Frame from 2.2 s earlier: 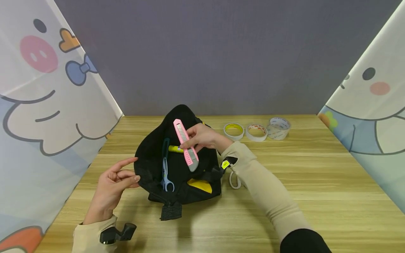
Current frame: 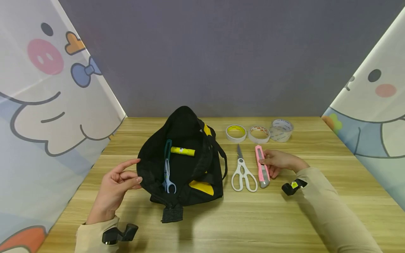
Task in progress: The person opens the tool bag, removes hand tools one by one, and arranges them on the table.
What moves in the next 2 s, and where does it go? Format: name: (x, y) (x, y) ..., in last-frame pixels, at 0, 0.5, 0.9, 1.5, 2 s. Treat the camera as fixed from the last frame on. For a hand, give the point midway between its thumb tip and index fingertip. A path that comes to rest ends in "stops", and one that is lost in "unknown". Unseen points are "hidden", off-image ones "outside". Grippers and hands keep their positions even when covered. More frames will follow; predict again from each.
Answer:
right hand: (263, 164) (263, 165) (261, 162) (234, 145) (187, 136)

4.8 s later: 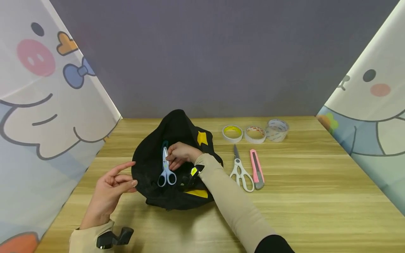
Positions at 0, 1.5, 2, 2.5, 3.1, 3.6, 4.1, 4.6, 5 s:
light blue scissors: (166, 168) (208, 155) (243, 157) (271, 167) (272, 172) stops
right hand: (164, 161) (205, 144) (243, 147) (271, 159) (274, 166) (267, 152) (210, 138) (163, 137) (160, 153)

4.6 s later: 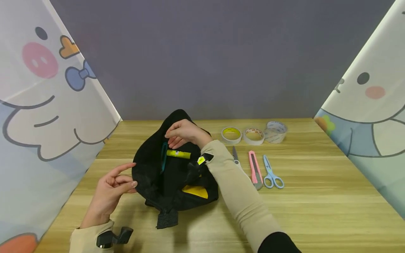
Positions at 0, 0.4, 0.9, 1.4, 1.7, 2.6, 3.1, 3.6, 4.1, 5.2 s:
teal utility knife: (163, 158) (163, 158) (163, 158) (165, 160) (165, 163) (170, 156) (170, 152) (174, 147) (187, 144) (238, 147)
right hand: (163, 138) (160, 154) (163, 164) (164, 164) (164, 165) (169, 159) (169, 154) (173, 146) (186, 144) (242, 147)

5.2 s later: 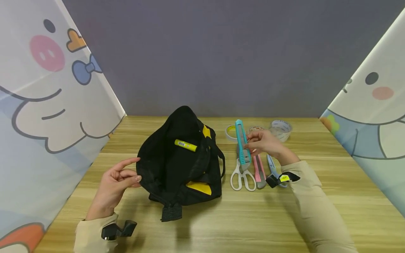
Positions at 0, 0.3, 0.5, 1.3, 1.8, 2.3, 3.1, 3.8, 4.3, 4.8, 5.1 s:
teal utility knife: (243, 145) (260, 149) (273, 153) (291, 167) stops
right hand: (247, 145) (266, 148) (279, 152) (297, 168) (297, 172) (297, 167) (247, 143) (189, 135) (169, 130) (176, 141) (180, 148)

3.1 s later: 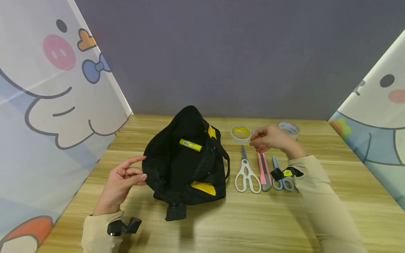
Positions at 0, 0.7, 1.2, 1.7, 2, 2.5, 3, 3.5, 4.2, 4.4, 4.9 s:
yellow glue stick: (190, 145) (190, 145) (190, 145) (190, 145) (190, 146) (185, 151) (178, 147) (176, 142) (205, 130) (214, 129) (248, 129)
right hand: (252, 144) (194, 135) (174, 129) (181, 140) (185, 147) (185, 156) (179, 150) (180, 141) (209, 121) (218, 120) (256, 118)

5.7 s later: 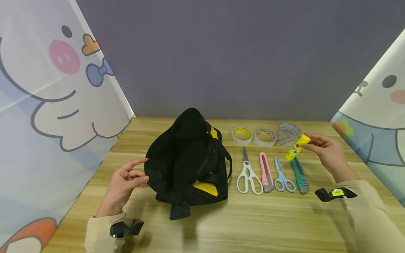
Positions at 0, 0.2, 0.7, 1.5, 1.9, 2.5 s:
yellow glue stick: (297, 148) (306, 150) (312, 154) (316, 163) stops
right hand: (307, 140) (316, 142) (320, 148) (326, 160) (324, 145) unknown

